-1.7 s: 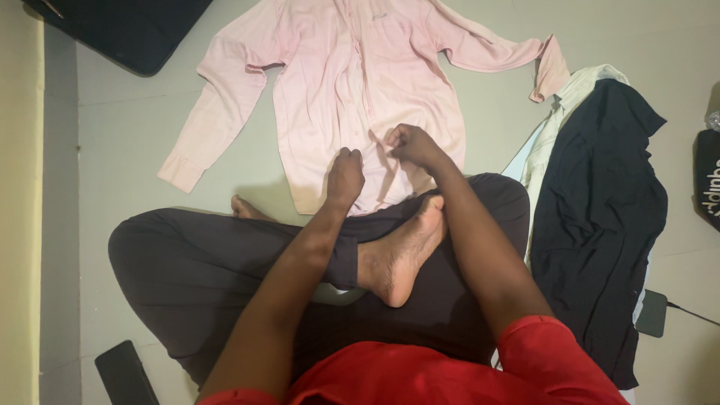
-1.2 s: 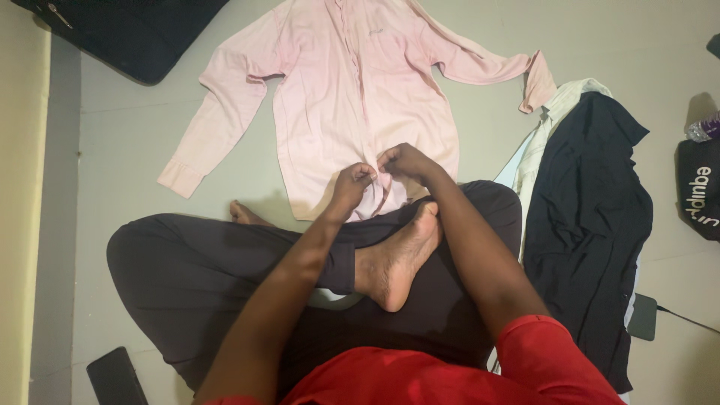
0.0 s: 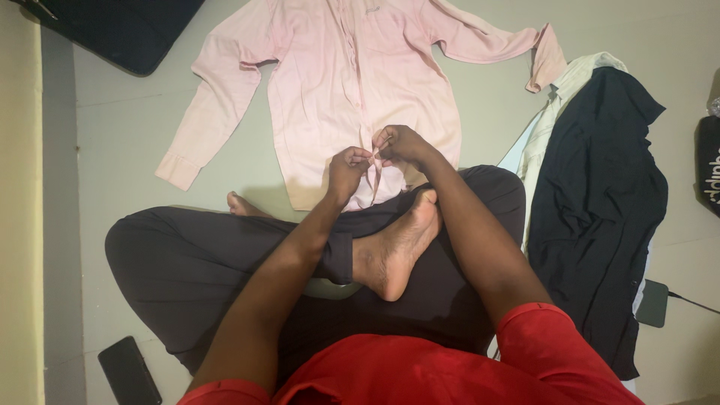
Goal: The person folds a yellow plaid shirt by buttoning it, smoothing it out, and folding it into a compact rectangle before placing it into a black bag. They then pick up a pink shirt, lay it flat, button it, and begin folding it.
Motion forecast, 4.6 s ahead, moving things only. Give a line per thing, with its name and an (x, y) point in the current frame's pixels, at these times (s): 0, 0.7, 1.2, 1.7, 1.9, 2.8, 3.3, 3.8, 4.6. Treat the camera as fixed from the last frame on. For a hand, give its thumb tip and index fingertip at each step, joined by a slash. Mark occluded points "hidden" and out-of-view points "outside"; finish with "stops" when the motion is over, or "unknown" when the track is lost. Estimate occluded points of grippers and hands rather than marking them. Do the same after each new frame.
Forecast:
left hand: (372, 160)/(370, 157) (370, 160)/(369, 156) (368, 160)/(367, 157) (365, 160)/(363, 156) (364, 160)/(364, 156) (366, 159)/(366, 158) (364, 161)/(361, 159) (371, 182)/(353, 167) (359, 154)/(358, 144)
right hand: (380, 157)/(377, 146) (376, 156)/(377, 146) (376, 154)/(377, 147) (375, 155)/(374, 147) (376, 157)/(372, 148) (376, 162)/(375, 153) (378, 163)/(374, 159) (390, 171)/(397, 157) (368, 157)/(374, 140)

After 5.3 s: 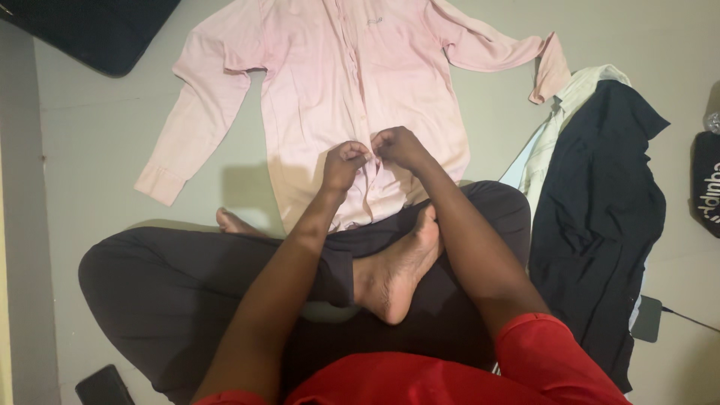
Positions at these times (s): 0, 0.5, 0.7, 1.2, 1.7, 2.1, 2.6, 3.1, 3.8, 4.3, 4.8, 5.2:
left hand: (369, 156)/(366, 154) (364, 152)/(360, 149) (367, 153)/(364, 149) (367, 155)/(365, 149) (365, 154)/(363, 149) (365, 153)/(362, 150) (367, 151)/(366, 150) (363, 152)/(363, 151) (361, 154)/(355, 149) (376, 186)/(338, 150) (368, 152)/(367, 142) (364, 149)/(363, 146)
right hand: (378, 154)/(375, 152) (376, 149)/(379, 141) (373, 149)/(378, 140) (374, 146)/(378, 137) (374, 147)/(377, 136) (374, 146)/(377, 136) (374, 151)/(374, 141) (373, 153)/(374, 148) (377, 158)/(376, 151) (392, 170)/(404, 123) (375, 153)/(378, 142) (375, 156)/(376, 141)

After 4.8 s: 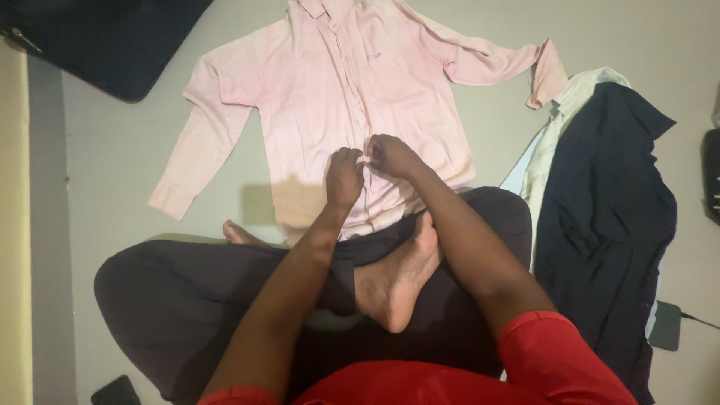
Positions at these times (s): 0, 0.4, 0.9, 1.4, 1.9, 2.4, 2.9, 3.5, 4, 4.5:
right hand: (371, 164)/(374, 154) (371, 167)/(371, 153) (369, 162)/(366, 153) (375, 166)/(372, 159) (376, 160)/(378, 153) (378, 150)/(378, 143) (377, 153)/(371, 148) stops

